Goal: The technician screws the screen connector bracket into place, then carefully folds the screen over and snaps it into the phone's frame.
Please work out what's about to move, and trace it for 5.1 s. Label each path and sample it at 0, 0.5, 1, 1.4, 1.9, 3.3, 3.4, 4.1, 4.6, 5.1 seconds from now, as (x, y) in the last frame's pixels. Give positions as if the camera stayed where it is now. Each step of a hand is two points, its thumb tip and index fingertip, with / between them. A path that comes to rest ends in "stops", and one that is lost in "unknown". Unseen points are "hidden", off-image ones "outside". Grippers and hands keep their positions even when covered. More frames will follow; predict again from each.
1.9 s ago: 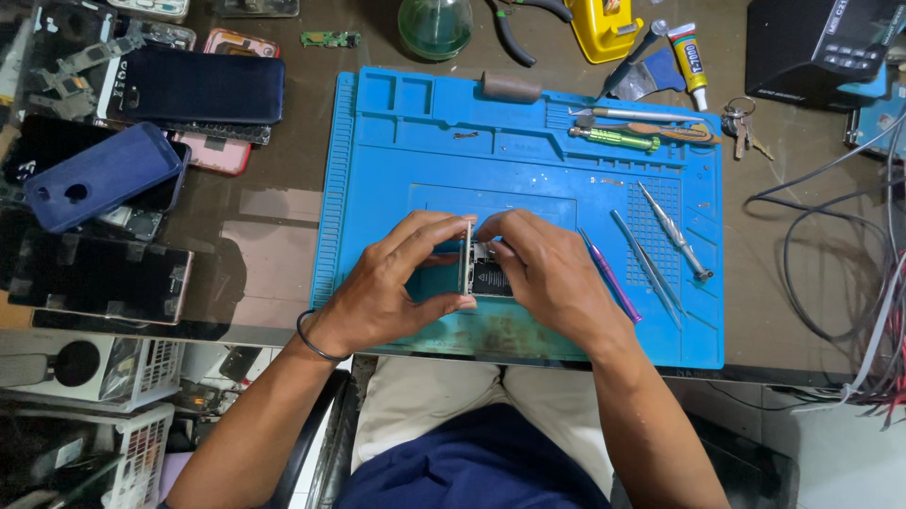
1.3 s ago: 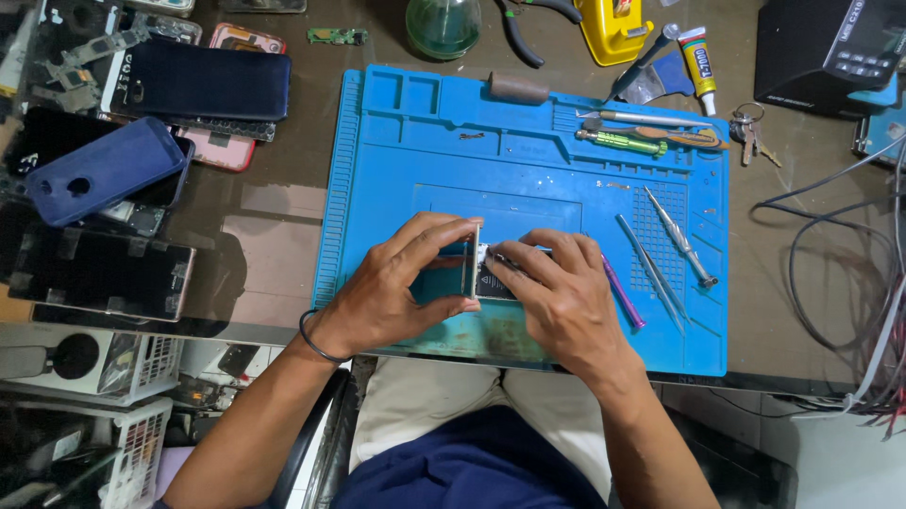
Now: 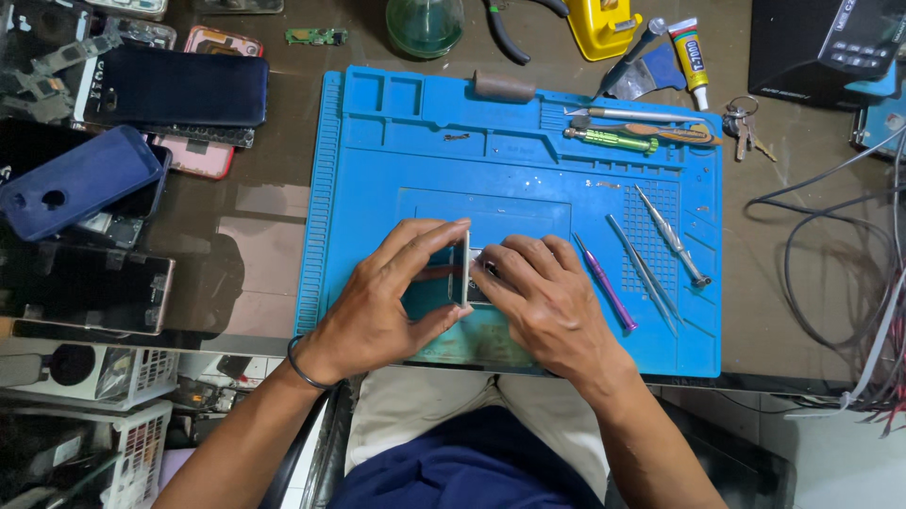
opened smartphone with attached screen: (473, 273) (474, 274) (474, 276) (488, 274) (485, 276) (510, 278) (511, 278) (513, 276) stops
silver precision screwdriver: (672, 236) (672, 236) (672, 236) (672, 236) (672, 236) (672, 236) (682, 229) (697, 223) (670, 151) (626, 149)
left hand: (460, 317)/(473, 231) (460, 315)/(474, 230) (460, 312)/(479, 233) (464, 282)/(479, 238) (466, 278)/(475, 240) (462, 274)/(481, 237) (462, 273)/(482, 236) (464, 278)/(485, 232) (463, 268)/(483, 230) (465, 269)/(485, 226)
right hand: (512, 278)/(476, 281) (507, 284)/(470, 278) (524, 281)/(478, 279) (513, 287)/(482, 283) (516, 299)/(479, 285) (644, 263)/(644, 234) (684, 261)/(695, 245) (710, 254)/(723, 250) (660, 175)/(702, 159) (601, 185)/(652, 157)

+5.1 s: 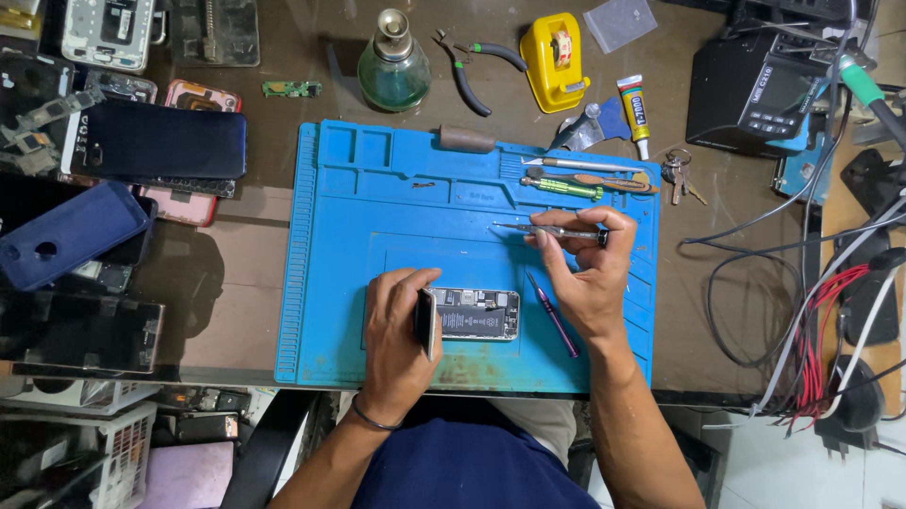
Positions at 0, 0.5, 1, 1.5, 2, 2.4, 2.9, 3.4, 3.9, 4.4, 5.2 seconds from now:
silver precision screwdriver: (555, 232) (565, 231) (568, 237) (547, 247) (546, 247) (547, 247) (549, 250) (548, 253) (506, 296) (511, 301) (519, 301)
left hand: (427, 312)/(443, 279) (427, 313)/(441, 280) (425, 313)/(440, 281) (426, 314)/(440, 280) (424, 313)/(439, 281) (425, 313)/(440, 281) (424, 312)/(439, 280) (423, 311)/(440, 280) (430, 308)/(427, 259) stops
right hand: (544, 243)/(585, 223) (554, 241)/(597, 226) (556, 242)/(596, 229) (538, 252)/(575, 235) (534, 250)/(568, 235) (535, 250)/(567, 234) (537, 251)/(569, 236) (537, 256)/(570, 240) (505, 294)/(538, 276) (499, 298)/(530, 282) (497, 298)/(528, 282)

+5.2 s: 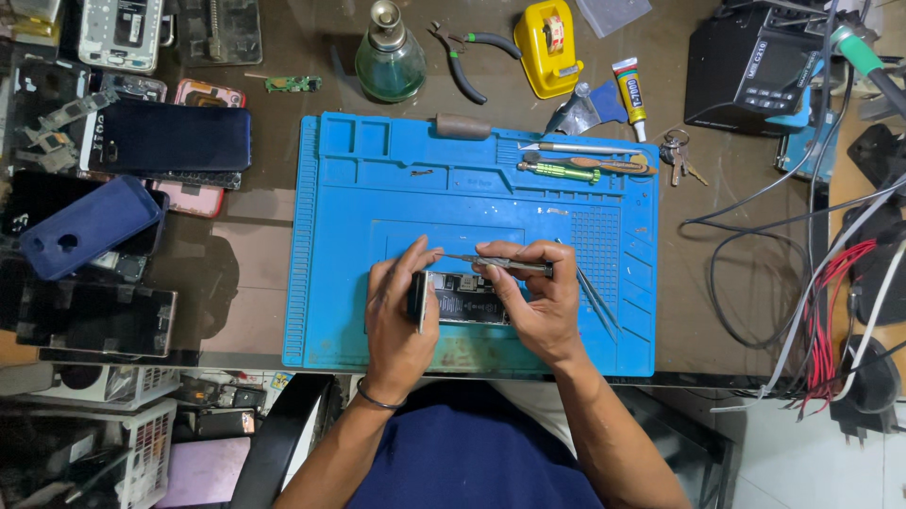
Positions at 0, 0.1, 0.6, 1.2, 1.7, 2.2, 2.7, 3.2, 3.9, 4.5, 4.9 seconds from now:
silver precision screwdriver: (500, 263) (498, 264) (518, 246) (511, 245) (510, 246) (511, 246) (509, 247) (509, 256) (495, 261) stops
right hand: (493, 277)/(522, 261) (491, 278)/(521, 262) (512, 257)/(536, 249) (504, 256)/(528, 246) (506, 257)/(529, 246) (506, 258)/(529, 246) (505, 258)/(529, 247) (501, 271)/(532, 252) (491, 274)/(519, 258) stops

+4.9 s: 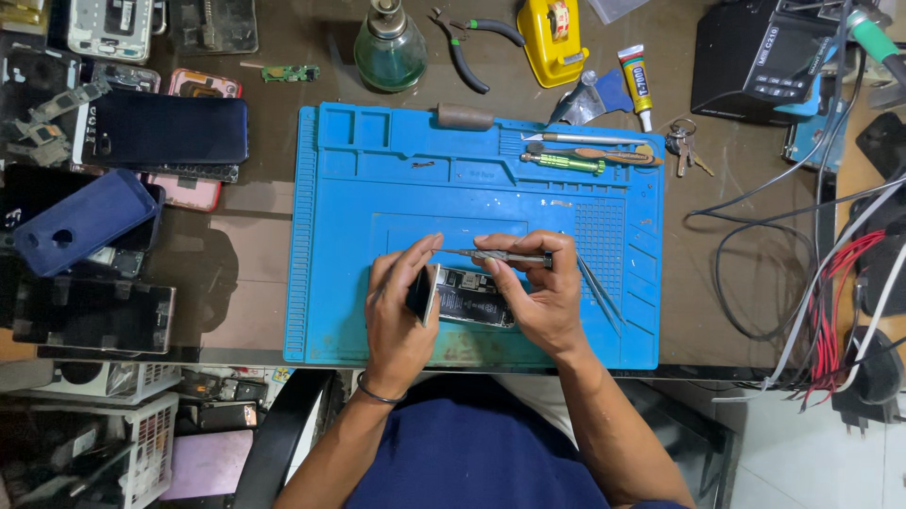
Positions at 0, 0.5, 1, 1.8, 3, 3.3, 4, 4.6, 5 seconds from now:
silver precision screwdriver: (497, 256) (494, 255) (495, 254) (497, 254) (500, 254) (503, 253) (553, 261) (570, 310) (564, 310)
right hand: (493, 269)/(521, 252) (490, 269)/(518, 254) (491, 269)/(517, 255) (491, 268)/(516, 257) (493, 266)/(518, 254) (494, 265)/(517, 253) (543, 273)/(575, 264) (555, 319)/(586, 313) (555, 323)/(584, 315)

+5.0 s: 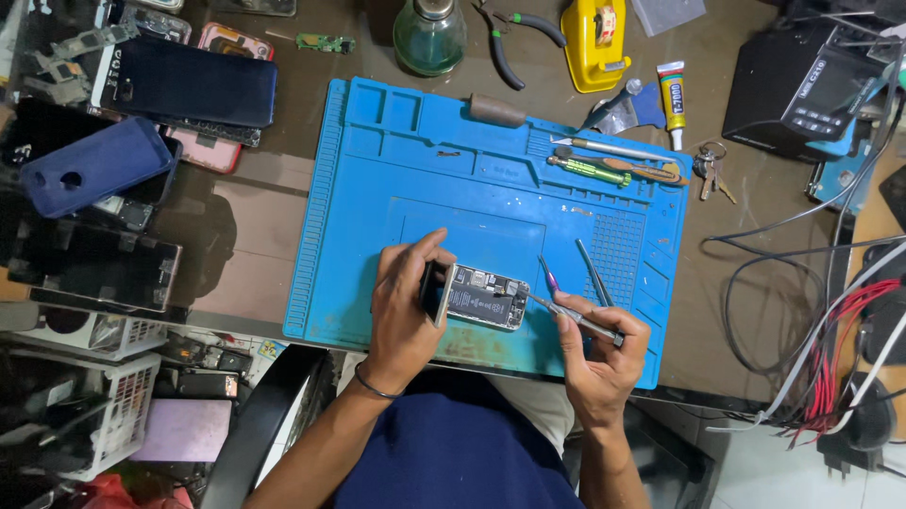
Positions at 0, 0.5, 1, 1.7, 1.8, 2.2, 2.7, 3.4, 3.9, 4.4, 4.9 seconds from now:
silver precision screwdriver: (576, 318) (575, 316) (566, 280) (600, 231) (599, 228) (591, 223) (577, 234) (483, 273) (481, 274) (481, 274) (490, 282)
left hand: (439, 287)/(445, 241) (449, 285)/(443, 242) (432, 285)/(442, 240) (436, 284)/(445, 245) (436, 285)/(446, 245) (437, 285)/(447, 245) (439, 283)/(443, 240) (440, 275)/(438, 225) stops
right hand: (565, 330)/(596, 326) (563, 329)/(592, 324) (557, 292)/(592, 284) (599, 237)/(636, 229) (599, 236)/(636, 228) (591, 232)/(624, 224) (578, 247)/(613, 237) (494, 297)/(504, 311) (490, 299)/(499, 315) (491, 298)/(501, 314) (497, 303)/(511, 312)

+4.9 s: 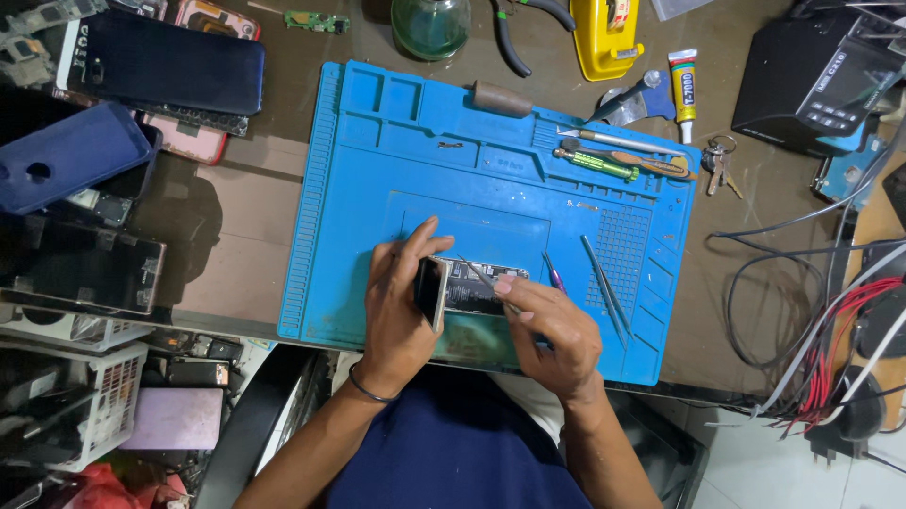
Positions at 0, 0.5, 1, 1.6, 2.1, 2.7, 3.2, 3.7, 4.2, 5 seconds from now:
silver precision screwdriver: (494, 286) (487, 300) (484, 300) (483, 298) (473, 277) (476, 288) (503, 262) (505, 273) (498, 281) (499, 285)
left hand: (437, 273)/(437, 226) (437, 284)/(434, 226) (437, 286)/(432, 226) (434, 295)/(424, 227) (436, 299)/(422, 226) (438, 297)/(424, 227) (434, 294)/(422, 226) (432, 279)/(426, 226) (433, 301)/(427, 227) (434, 295)/(441, 236)
right hand: (501, 308)/(517, 319) (496, 319)/(515, 323) (488, 321)/(504, 321) (463, 290)/(469, 280) (463, 289)/(465, 273) (460, 295)/(459, 274) (489, 280)/(500, 254) (494, 287)/(521, 273) (480, 292)/(497, 281) (483, 294)/(500, 289)

